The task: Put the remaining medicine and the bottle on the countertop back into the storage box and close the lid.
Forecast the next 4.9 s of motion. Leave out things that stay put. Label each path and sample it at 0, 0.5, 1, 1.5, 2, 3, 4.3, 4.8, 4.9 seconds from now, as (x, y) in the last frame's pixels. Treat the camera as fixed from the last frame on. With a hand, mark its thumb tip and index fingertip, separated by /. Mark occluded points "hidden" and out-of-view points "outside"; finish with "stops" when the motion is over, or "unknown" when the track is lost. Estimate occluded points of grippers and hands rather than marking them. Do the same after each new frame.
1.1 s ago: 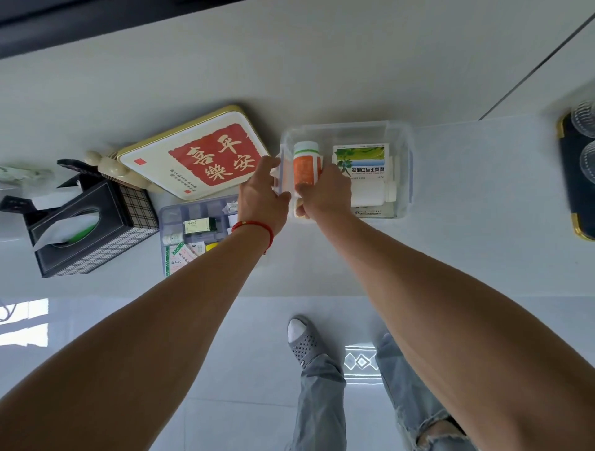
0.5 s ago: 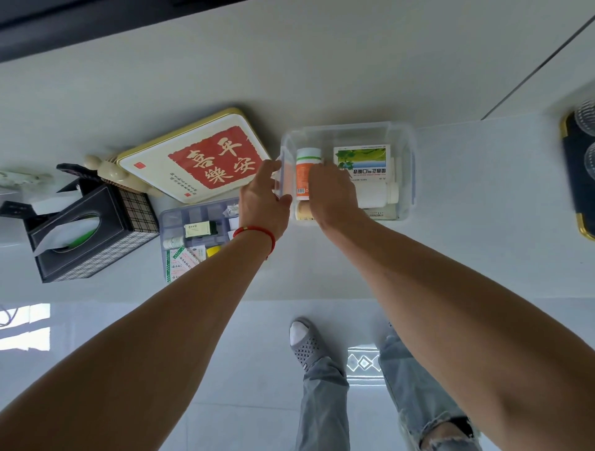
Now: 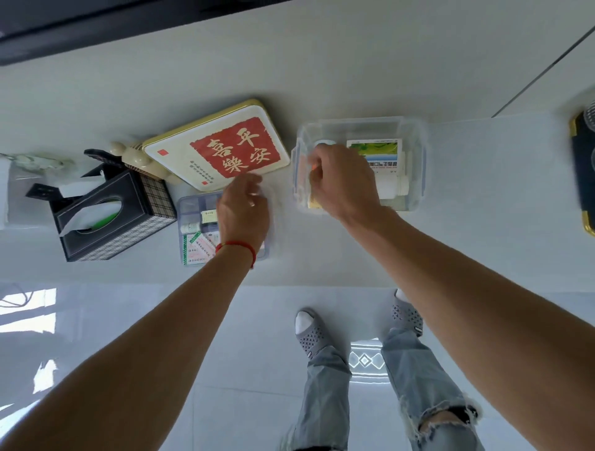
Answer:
purple compartment tray with medicines: (216, 228) (220, 228) (215, 232) (246, 215) (365, 156) (361, 167) stops
clear lid with dark handle: hidden hidden hidden hidden (229, 221) (229, 221) (229, 221) (356, 158) (354, 164)
left hand: (251, 195)/(261, 182) (198, 256)/(179, 240) (176, 251)/(177, 248) (186, 235)/(191, 231) (291, 159)/(298, 159) (297, 176)/(290, 170) (179, 248)/(159, 233) (307, 172)/(288, 153) (307, 176)/(290, 156)
right hand: (321, 167)/(316, 164) (255, 241)/(263, 220) (252, 244)/(255, 230) (303, 215)/(306, 197) (434, 163)/(437, 144) (420, 165)/(432, 155) (267, 277)/(284, 227) (422, 172)/(438, 149) (421, 176)/(435, 154)

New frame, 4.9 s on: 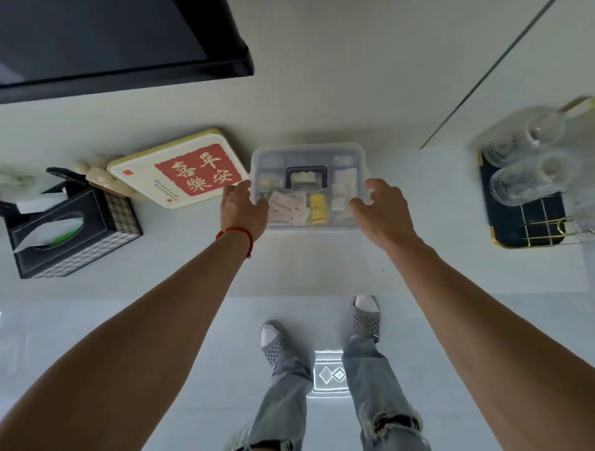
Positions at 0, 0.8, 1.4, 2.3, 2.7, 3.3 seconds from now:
clear lid with dark handle: (308, 185) (304, 186) (305, 186) (311, 186) (311, 186) (312, 173)
clear plastic storage box: (308, 193) (308, 193) (308, 193) (308, 193) (310, 190) (312, 177)
left hand: (262, 196)/(248, 179) (342, 223)/(351, 170) (342, 222)/(351, 170) (261, 199)/(258, 198) (254, 190)/(254, 206) (262, 185)/(252, 178)
right hand: (356, 197)/(368, 179) (358, 208)/(375, 197) (367, 202)/(366, 202) (307, 209)/(320, 164) (308, 210)/(373, 176) (336, 194)/(379, 159)

